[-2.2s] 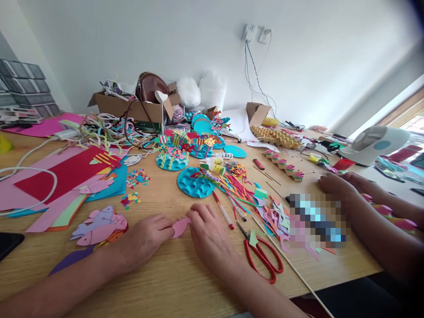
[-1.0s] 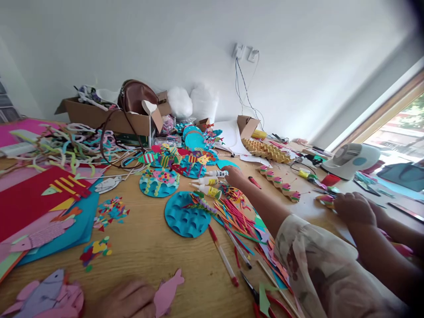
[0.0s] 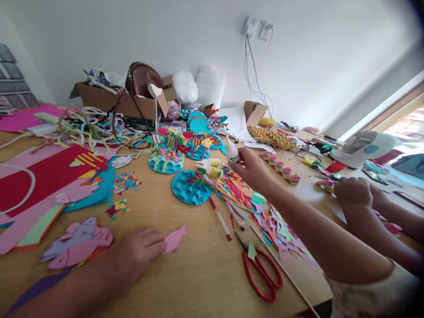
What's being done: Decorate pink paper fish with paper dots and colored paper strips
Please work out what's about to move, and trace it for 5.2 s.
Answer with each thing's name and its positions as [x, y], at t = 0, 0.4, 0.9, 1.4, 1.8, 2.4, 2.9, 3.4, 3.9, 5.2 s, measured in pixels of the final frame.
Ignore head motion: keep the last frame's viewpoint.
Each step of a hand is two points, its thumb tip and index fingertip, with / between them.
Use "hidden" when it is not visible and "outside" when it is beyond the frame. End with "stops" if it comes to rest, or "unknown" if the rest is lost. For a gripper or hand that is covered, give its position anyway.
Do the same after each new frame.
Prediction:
white glue bottle: [232, 151] [204, 236] [180, 250] [210, 241] [188, 240] [178, 241] [177, 243] [181, 243] [173, 243] [170, 240]
left hand: [158, 250]/[168, 257] [165, 233]/[171, 224] [175, 233]/[182, 226] [174, 245]/[183, 252] [155, 260]/[172, 254] [157, 263]/[176, 253] [158, 264]/[174, 254] [157, 263]/[173, 256] [157, 262]/[176, 252] [156, 261]/[176, 252]
right hand: [230, 162]/[232, 155] [204, 236]/[201, 222] [181, 271]/[193, 228] [203, 236]/[210, 217] [181, 238]/[190, 232] [171, 240]/[182, 237] [169, 244]/[180, 241] [173, 242]/[184, 240] [165, 243]/[178, 241] [162, 242]/[175, 239]

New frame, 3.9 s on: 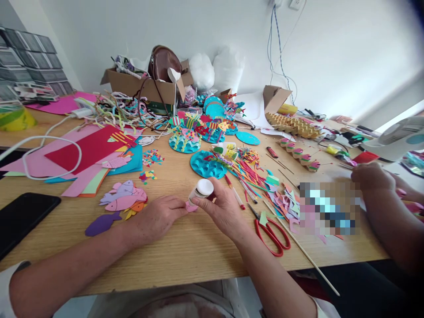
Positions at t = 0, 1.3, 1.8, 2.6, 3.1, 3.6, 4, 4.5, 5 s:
white glue bottle: [201, 192] [199, 190] [197, 188] [208, 187] [207, 189] [204, 192] [211, 190] [223, 201] [224, 212]
right hand: [192, 197]/[202, 197] [189, 196]/[199, 195] [189, 195]/[199, 194] [197, 192]/[208, 193] [197, 195]/[208, 195] [196, 196]/[204, 197] [202, 194]/[211, 194] [219, 203]/[227, 200] [224, 216]/[231, 212]

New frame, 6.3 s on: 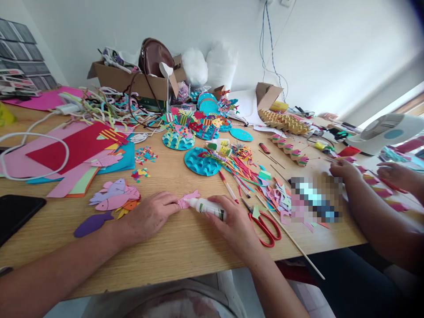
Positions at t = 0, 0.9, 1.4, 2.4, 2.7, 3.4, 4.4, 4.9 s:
white glue bottle: [207, 208] [208, 212] [217, 211] [209, 219] [208, 212] [207, 207] [209, 219] [211, 218]
right hand: [207, 214]/[204, 203] [211, 216]/[208, 205] [217, 218]/[216, 207] [212, 223]/[209, 212] [211, 217]/[208, 207] [209, 213]/[206, 203] [211, 223]/[209, 212] [211, 223]/[209, 211]

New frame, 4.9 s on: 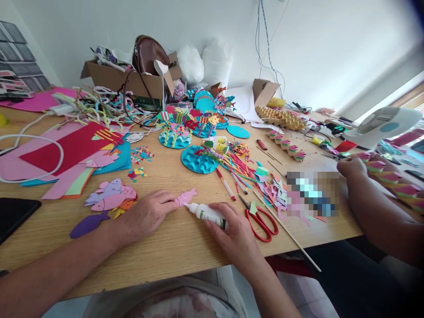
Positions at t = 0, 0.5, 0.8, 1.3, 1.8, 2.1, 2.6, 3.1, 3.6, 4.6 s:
white glue bottle: [208, 215] [203, 210] [199, 209] [203, 204] [208, 207] [209, 207] [213, 210] [211, 213] [211, 213] [211, 203]
right hand: [208, 220]/[206, 209] [207, 215]/[204, 205] [203, 213]/[200, 202] [204, 211]/[201, 201] [211, 211]/[208, 200] [211, 213]/[209, 202] [214, 215]/[212, 204] [214, 217]/[211, 206] [213, 219]/[211, 208] [213, 211]/[210, 200]

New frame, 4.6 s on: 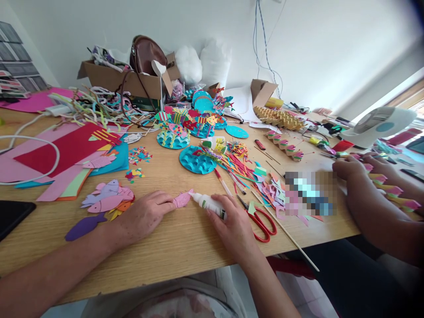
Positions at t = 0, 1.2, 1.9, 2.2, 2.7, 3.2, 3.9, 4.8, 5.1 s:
white glue bottle: [209, 204] [203, 209] [200, 205] [201, 205] [207, 204] [203, 217] [200, 213] [211, 211] [210, 212]
right hand: [211, 211]/[208, 200] [205, 213]/[201, 203] [201, 212]/[199, 202] [203, 211]/[201, 201] [208, 211]/[208, 201] [207, 223]/[204, 211] [203, 219]/[201, 207] [213, 217]/[210, 206] [212, 219]/[210, 208]

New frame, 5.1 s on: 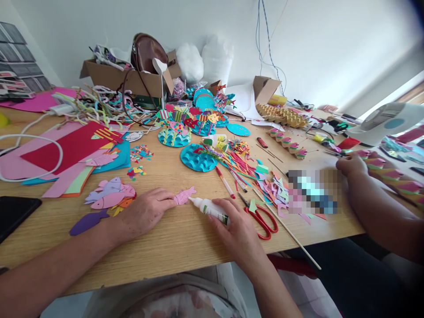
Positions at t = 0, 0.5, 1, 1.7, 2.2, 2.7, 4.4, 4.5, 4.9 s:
white glue bottle: [211, 209] [209, 214] [206, 205] [200, 207] [207, 203] [222, 202] [230, 127] [231, 125] [226, 124]
right hand: [213, 216]/[210, 205] [212, 218]/[209, 207] [208, 212]/[206, 202] [202, 213]/[200, 202] [210, 208]/[208, 198] [228, 206]/[223, 199] [225, 134]/[228, 131] [227, 134]/[230, 132] [243, 132]/[245, 132]

